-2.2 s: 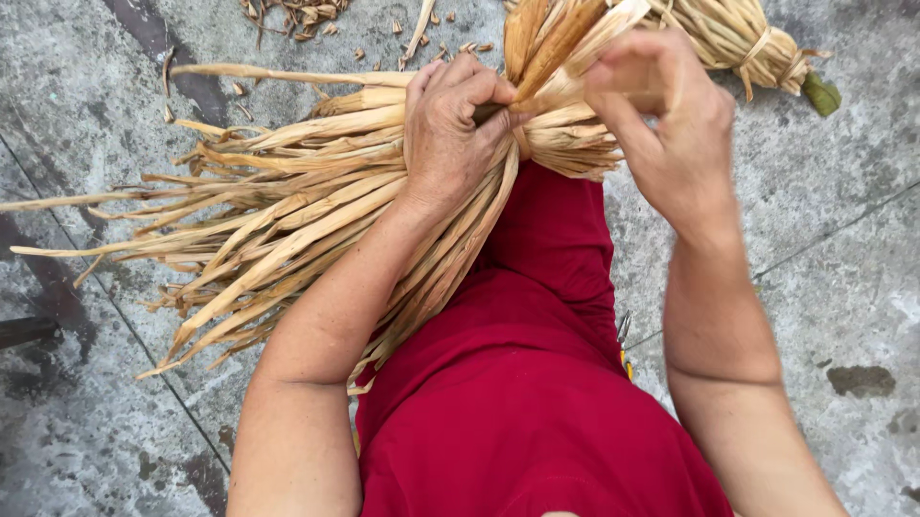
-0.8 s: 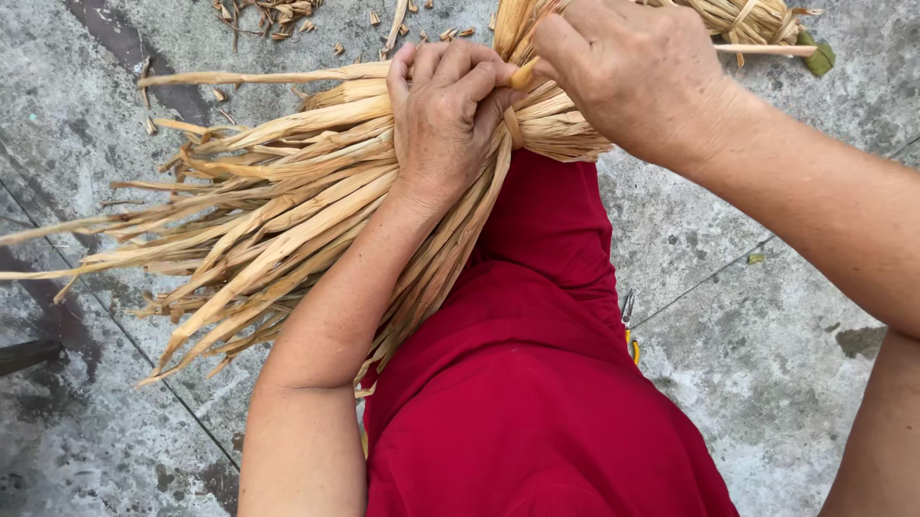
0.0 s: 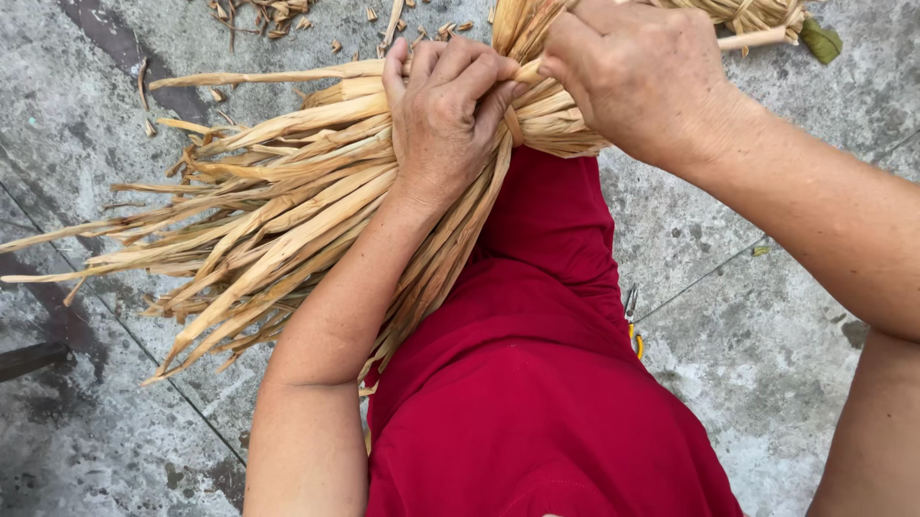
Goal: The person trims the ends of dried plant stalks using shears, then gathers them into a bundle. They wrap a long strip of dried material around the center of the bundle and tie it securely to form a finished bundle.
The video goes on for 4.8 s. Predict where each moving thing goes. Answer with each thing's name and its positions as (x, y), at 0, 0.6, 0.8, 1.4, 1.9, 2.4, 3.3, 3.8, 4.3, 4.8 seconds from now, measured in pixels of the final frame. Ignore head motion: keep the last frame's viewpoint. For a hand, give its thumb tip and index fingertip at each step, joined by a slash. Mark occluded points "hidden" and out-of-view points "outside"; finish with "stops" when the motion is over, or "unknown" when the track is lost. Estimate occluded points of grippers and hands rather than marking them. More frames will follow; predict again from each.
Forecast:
bundle of dried stalks: (359, 184) (356, 181) (351, 184) (365, 181) (362, 184) (365, 184) (360, 173) (359, 177) (368, 193) (412, 169)
left hand: (522, 83)/(513, 70) (511, 85)/(508, 76) (514, 87)/(511, 79) (526, 102)/(524, 92) (493, 113)/(511, 100) (511, 101)/(486, 71) (475, 102)/(475, 90) (496, 118)/(484, 95) (488, 116)/(467, 105) (519, 56)/(459, 41)
right hand: (552, 69)/(579, 63) (536, 92)/(545, 70) (528, 88)/(561, 76) (557, 100)/(578, 82) (499, 135)/(531, 157) (524, 94)/(548, 89) (496, 105)/(512, 87) (504, 102)/(511, 95) (510, 120)/(523, 101) (591, 214)/(577, 197)

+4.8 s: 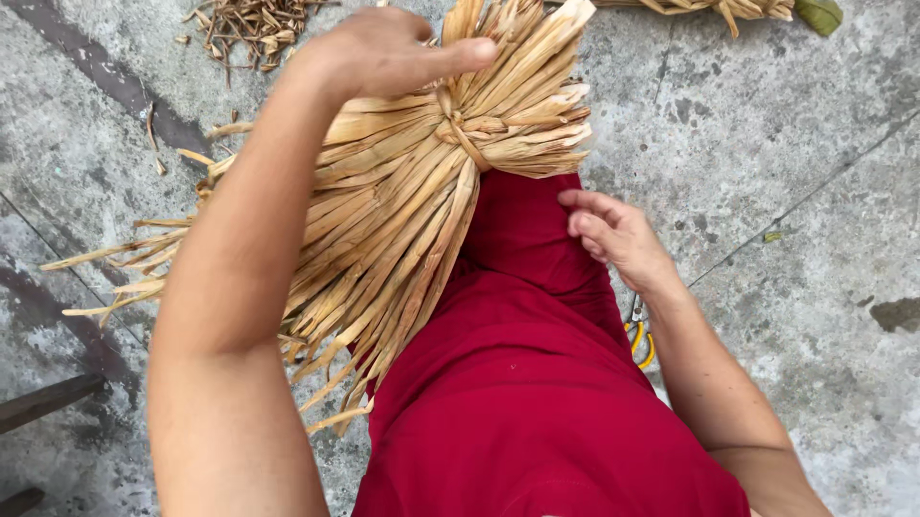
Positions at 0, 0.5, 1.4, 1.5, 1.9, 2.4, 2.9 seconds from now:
bundle of dried stalks: (395, 187) (389, 58) (462, 66) (464, 66) (465, 83) (471, 165) (498, 194)
left hand: (485, 68)/(432, 57) outside (492, 190)/outside (502, 182)/outside (474, 122)/(397, 30) (521, 231)/(367, 51) (525, 299)/(430, 94)
right hand: (581, 215)/(567, 198) (524, 81)/outside (528, 218)/outside (509, 208)/outside (454, 120)/(469, 19) (482, 285)/(442, 61) (500, 235)/(517, 165)

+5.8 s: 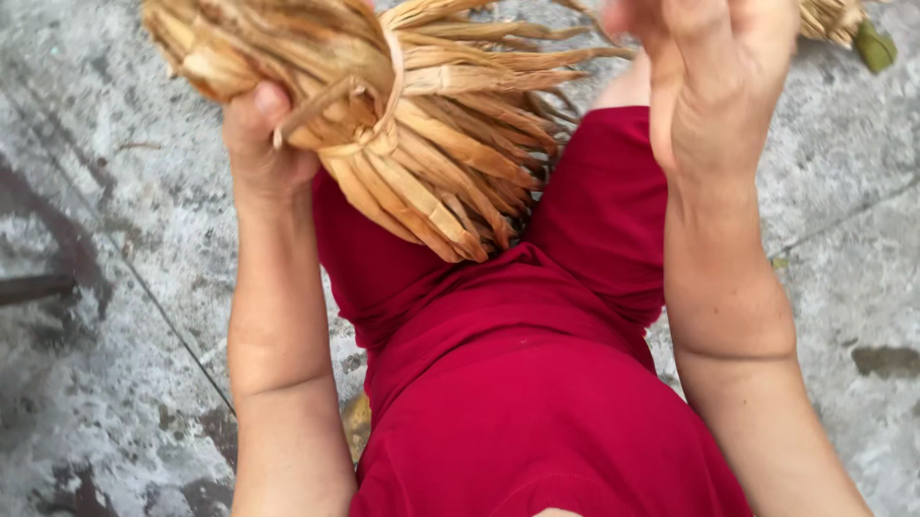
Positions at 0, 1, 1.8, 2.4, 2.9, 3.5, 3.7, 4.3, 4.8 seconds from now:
bundle of dried stalks: (388, 115) (406, 107) (441, 143) (467, 100) stops
long dried tying strip: hidden (475, 196) (408, 170) (330, 139) (393, 124) (453, 190) (450, 186) (488, 182) (480, 230)
left hand: (284, 98)/(302, 14) (308, 26)/outside (462, 205)/(429, 68) (428, 232)/(351, 85) (403, 231)/(422, 247) (484, 405)/(492, 405) (459, 437)/(475, 315) (437, 268)/(474, 288) (471, 242)/(478, 211)
right hand: (626, 19)/(615, 35) (465, 197)/(488, 193) unknown

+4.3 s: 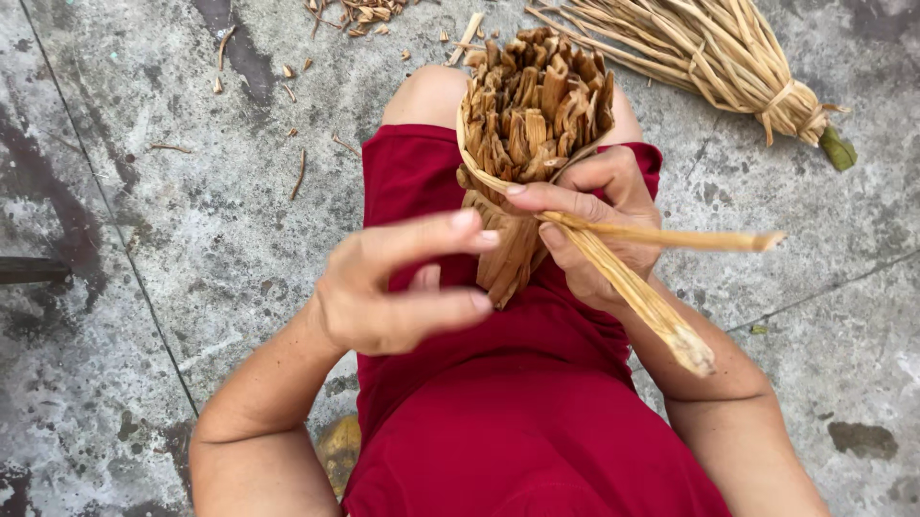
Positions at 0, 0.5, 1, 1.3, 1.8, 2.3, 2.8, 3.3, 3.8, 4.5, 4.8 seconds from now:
bundle of dried stalks: (532, 136) (532, 136) (532, 136) (532, 136) (532, 136) (533, 148) (523, 130) (528, 124) (515, 138) (503, 151) (484, 128)
long dried tying strip: (525, 204) (516, 241) (499, 185) (507, 195) (553, 172) (547, 205) (569, 162) (492, 100) (515, 88) (493, 97) (468, 111)
left hand: (476, 269)/(516, 282) (511, 247)/(524, 218) (413, 204)/(449, 220) (436, 239)/(456, 254) (418, 220)/(450, 248) (416, 225)/(427, 261) (358, 162)/(386, 203) (443, 10)/(468, 32) (459, 78)/(478, 77) (458, 56)/(492, 87) (464, 80)/(477, 72)
right hand: (529, 219)/(527, 192) (524, 226)/(527, 192) (580, 257)/(527, 228) (707, 144)/(655, 240) (731, 83)/(717, 192) (726, 164)/(778, 213) (745, 41)/(773, 141) outside/(584, 8) (455, 57)/(421, 29) (492, 41)/(489, 5) (483, 90)/(488, 57)

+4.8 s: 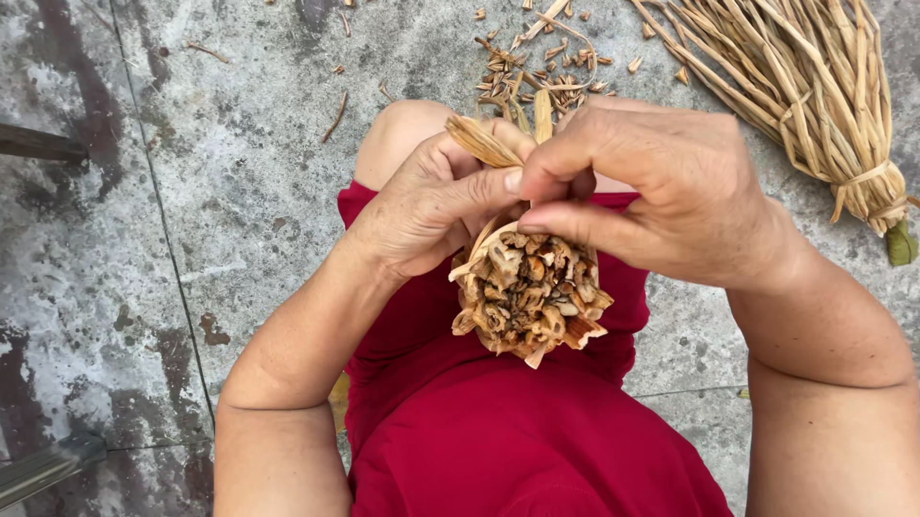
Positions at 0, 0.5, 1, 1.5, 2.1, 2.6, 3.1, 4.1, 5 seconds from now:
bundle of dried stalks: (528, 280) (528, 280) (528, 280) (528, 280) (522, 270) (443, 137) (518, 115) outside hidden
long dried tying strip: (510, 215) (535, 181) (531, 198) (519, 225) (520, 249) hidden hidden hidden hidden
left hand: (517, 175)/(533, 162) (531, 187)/(516, 178) (514, 206)/(496, 182) (472, 230)/(462, 215) (438, 283)/(455, 204) (413, 152)/(380, 62) unknown
right hand: (531, 213)/(546, 184) (548, 173)/(524, 143) (563, 181)/(548, 170) (589, 223)/(568, 212) (584, 241)/(583, 238) (630, 235)/(645, 98) (574, 52)/(580, 46) outside/(763, 18) (625, 362)/(638, 384)

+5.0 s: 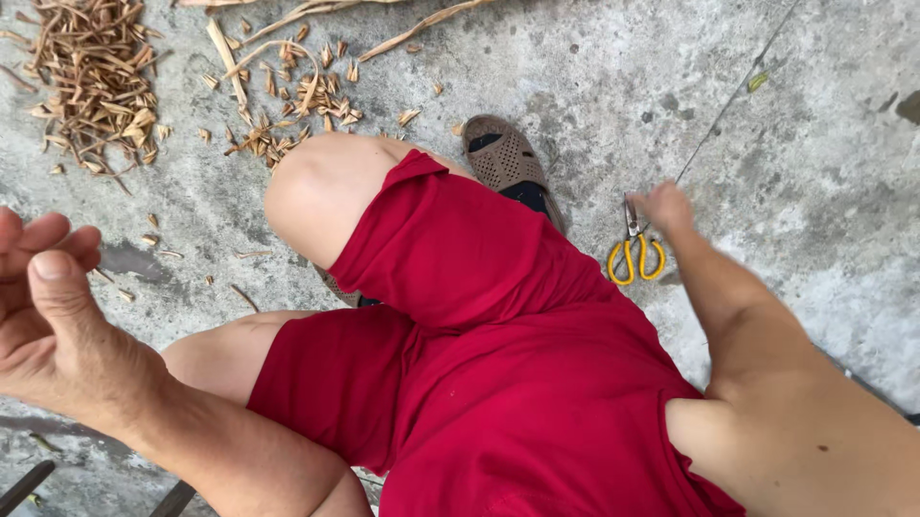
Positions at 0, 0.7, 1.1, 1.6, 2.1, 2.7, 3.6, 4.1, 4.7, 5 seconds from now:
yellow-handled shears: (634, 241) (594, 143) outside (193, 221) (93, 153) outside outside outside outside outside
left hand: (60, 253)/(21, 228) (97, 206)/(46, 181) (124, 218)/(44, 187) (204, 204)/(204, 184) (126, 159)/(144, 137) (492, 174)/(509, 174) (510, 173)/(528, 180) (389, 128)/(394, 118) (219, 134)/(225, 121) (223, 117)/(233, 106)
right hand: (617, 190)/(651, 187) (569, 133)/(592, 117) outside (109, 189)/(69, 138) (188, 201)/(79, 120) (33, 116)/outside (50, 34)/outside unknown

